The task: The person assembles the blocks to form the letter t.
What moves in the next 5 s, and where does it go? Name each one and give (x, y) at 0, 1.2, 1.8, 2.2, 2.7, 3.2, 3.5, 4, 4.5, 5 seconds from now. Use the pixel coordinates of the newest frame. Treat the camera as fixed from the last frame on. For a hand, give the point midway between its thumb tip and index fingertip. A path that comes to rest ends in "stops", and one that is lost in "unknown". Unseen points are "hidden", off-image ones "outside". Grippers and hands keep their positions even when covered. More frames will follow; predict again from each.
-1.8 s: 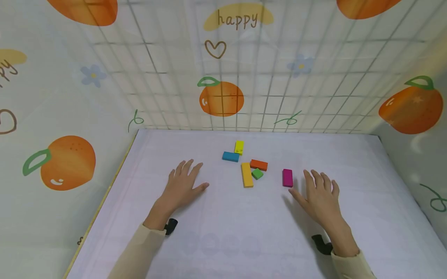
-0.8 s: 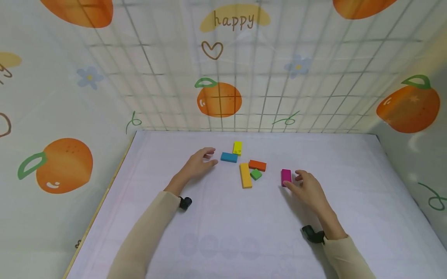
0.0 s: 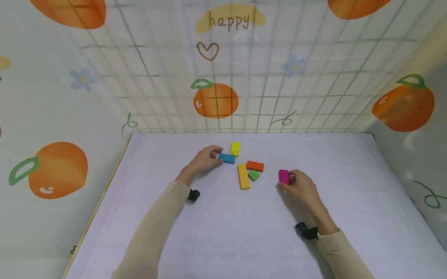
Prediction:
blue rectangular block: (227, 158) (226, 159) (223, 160) (218, 166) (214, 177) (209, 181) stops
magenta rectangular block: (284, 177) (283, 176) (283, 176) (281, 177) (268, 178) (252, 179) (243, 179) (232, 180) (230, 182) (229, 182)
left hand: (222, 155) (225, 161) (222, 161) (216, 168) (212, 178) (207, 182) stops
right hand: (283, 180) (284, 180) (286, 179) (283, 179) (270, 179) (253, 181) (244, 180) (234, 181) (230, 183) (229, 183)

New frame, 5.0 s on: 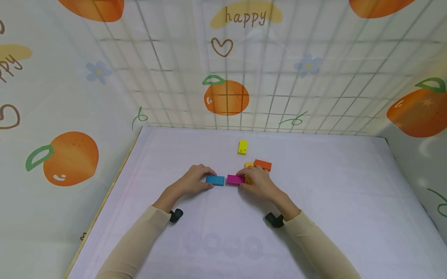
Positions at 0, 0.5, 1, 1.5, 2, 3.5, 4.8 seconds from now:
right hand: (237, 181) (234, 181) (234, 182) (234, 183) (233, 183) (249, 165) (243, 144)

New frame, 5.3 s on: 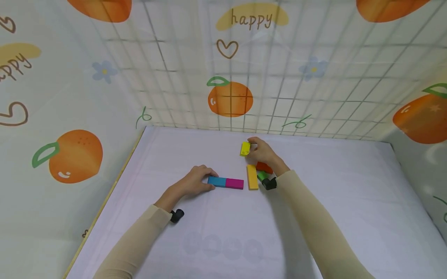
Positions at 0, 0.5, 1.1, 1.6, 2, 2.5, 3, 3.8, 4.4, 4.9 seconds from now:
short bright yellow block: (245, 149) (245, 148) (240, 147) (234, 156) (230, 163) (229, 168) stops
right hand: (245, 148) (245, 148) (239, 148) (233, 155) (229, 164) (228, 168) (227, 169) (227, 169) (228, 168) (242, 167)

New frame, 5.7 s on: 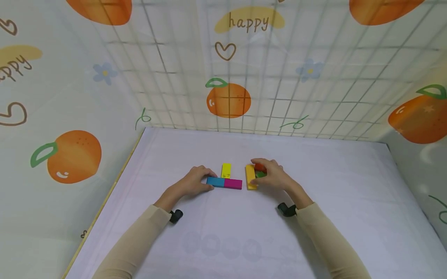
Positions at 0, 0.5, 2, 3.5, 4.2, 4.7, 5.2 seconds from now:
long golden yellow block: (251, 177) (250, 177) (250, 176) (231, 191) (223, 196) stops
right hand: (249, 172) (249, 175) (249, 176) (231, 190) (222, 196) (220, 199) (220, 200)

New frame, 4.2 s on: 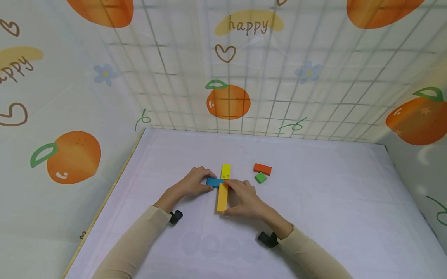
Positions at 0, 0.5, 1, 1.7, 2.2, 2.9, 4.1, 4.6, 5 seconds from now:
right hand: (222, 197) (220, 199) (220, 200) (220, 202) (219, 200) (241, 184) (259, 176) stops

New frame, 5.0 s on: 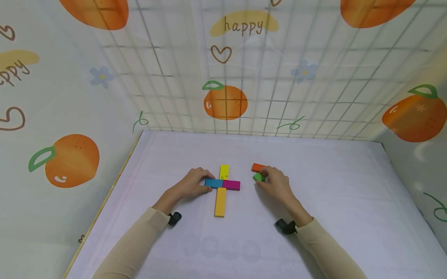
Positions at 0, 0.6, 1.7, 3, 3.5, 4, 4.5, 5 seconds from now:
small green square block: (258, 177) (258, 177) (243, 198) (226, 223) (224, 225) stops
right hand: (257, 177) (257, 177) (241, 198) (226, 225) (225, 229) (223, 228) (222, 229) (225, 220)

